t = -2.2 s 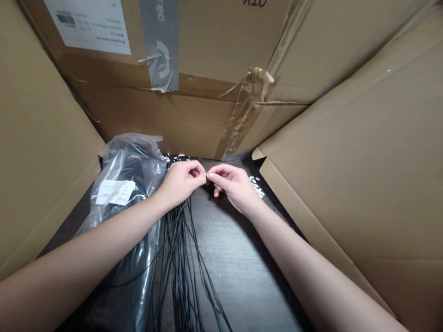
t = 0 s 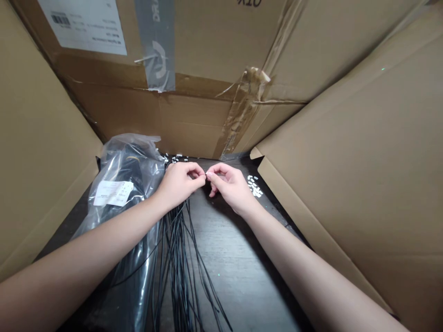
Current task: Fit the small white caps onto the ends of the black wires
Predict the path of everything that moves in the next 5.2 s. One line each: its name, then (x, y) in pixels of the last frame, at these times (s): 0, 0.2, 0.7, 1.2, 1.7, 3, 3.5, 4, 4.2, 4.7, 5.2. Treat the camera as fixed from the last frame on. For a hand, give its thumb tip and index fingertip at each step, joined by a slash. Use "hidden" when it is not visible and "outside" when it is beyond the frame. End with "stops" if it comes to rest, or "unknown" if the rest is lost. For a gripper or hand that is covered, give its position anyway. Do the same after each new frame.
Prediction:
thin black wire: (156, 243) (156, 242) (157, 242) (157, 243) (157, 243) (159, 247) (175, 251) (212, 270) (198, 267) (200, 287) hidden
small white cap: (207, 174) (208, 173) (206, 173) (206, 174) (206, 173) (204, 176) (213, 171) (207, 173) (197, 170) (191, 168) hidden
left hand: (205, 178)/(206, 182) (205, 176)/(206, 180) (203, 176)/(204, 180) (203, 176)/(203, 180) (203, 176)/(204, 180) (203, 178)/(203, 182) (208, 178)/(211, 177) (217, 239)/(220, 245) (195, 222)/(200, 222) (119, 264)/(124, 248) outside
right hand: (204, 171)/(208, 176) (204, 170)/(209, 176) (203, 173)/(207, 174) (204, 173)/(208, 174) (204, 174)/(207, 174) (202, 176)/(206, 177) (209, 169)/(214, 169) (207, 173)/(207, 172) (203, 177)/(199, 170) (198, 183)/(194, 170) (185, 195)/(183, 192)

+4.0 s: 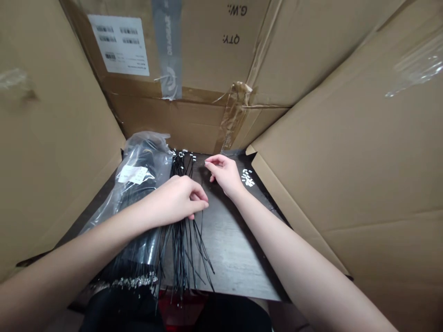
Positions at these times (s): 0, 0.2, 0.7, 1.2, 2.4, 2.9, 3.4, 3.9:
thin black wire: (201, 224) (192, 223) (191, 230) hidden hidden hidden hidden hidden
small white cap: (206, 162) (198, 159) (193, 158) hidden hidden hidden hidden hidden
left hand: (206, 203)/(208, 208) (192, 195)/(196, 196) (141, 205)/(143, 202) (70, 273)/(71, 277) (104, 234)/(103, 221) (112, 221)/(108, 230) (109, 222)/(107, 226) (93, 255)/(91, 258)
right hand: (205, 162)/(206, 162) (202, 165)/(199, 160) (198, 170)/(196, 161) (188, 179)/(186, 178) (182, 191)/(181, 180) stops

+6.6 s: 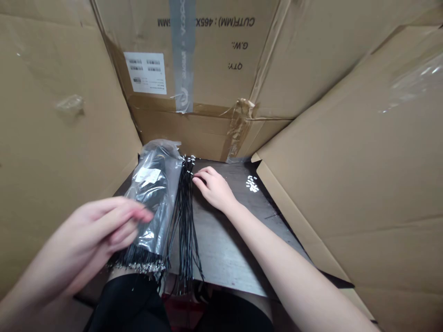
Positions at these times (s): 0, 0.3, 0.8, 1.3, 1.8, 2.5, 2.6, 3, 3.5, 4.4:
thin black wire: hidden (155, 218) (154, 211) (163, 215) (171, 217) (177, 215) (178, 215) (178, 216) (180, 213) (183, 215)
right hand: (195, 178)/(193, 179) (206, 167)/(205, 183) (211, 162)/(215, 172) (215, 158)/(213, 170) (209, 166)/(210, 170) (211, 170)/(212, 170) (211, 171)/(212, 171) stops

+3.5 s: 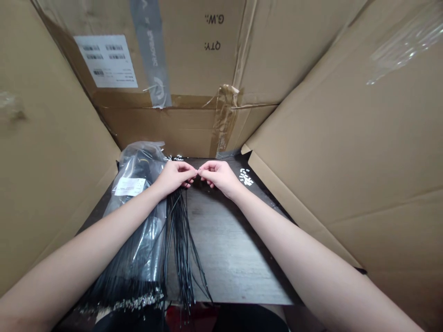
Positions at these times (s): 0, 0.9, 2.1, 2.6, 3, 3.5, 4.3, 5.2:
thin black wire: (171, 224) (175, 226) (185, 226) (181, 226) (170, 223) (170, 225) (172, 226) (174, 225)

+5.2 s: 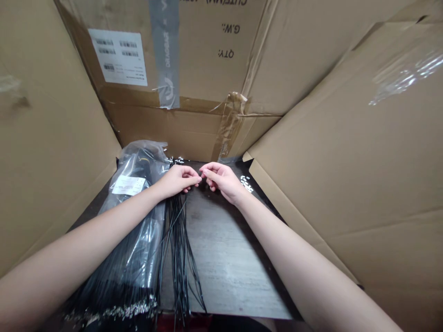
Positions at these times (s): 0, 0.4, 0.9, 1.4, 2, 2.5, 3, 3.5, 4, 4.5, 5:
left hand: (205, 181)/(198, 184) (201, 182)/(197, 183) (196, 181)/(195, 183) (202, 176)/(201, 182) stops

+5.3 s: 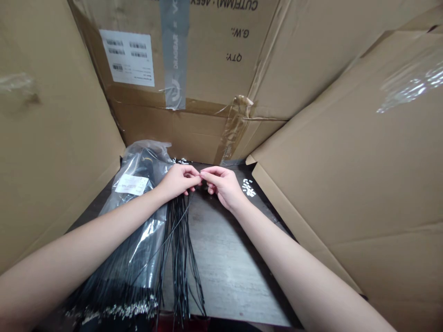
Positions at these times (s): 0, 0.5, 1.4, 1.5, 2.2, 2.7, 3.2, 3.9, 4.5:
thin black wire: (172, 231) (170, 229) (166, 224) (165, 224) (165, 224) (166, 226) (168, 227) (171, 232) (172, 235)

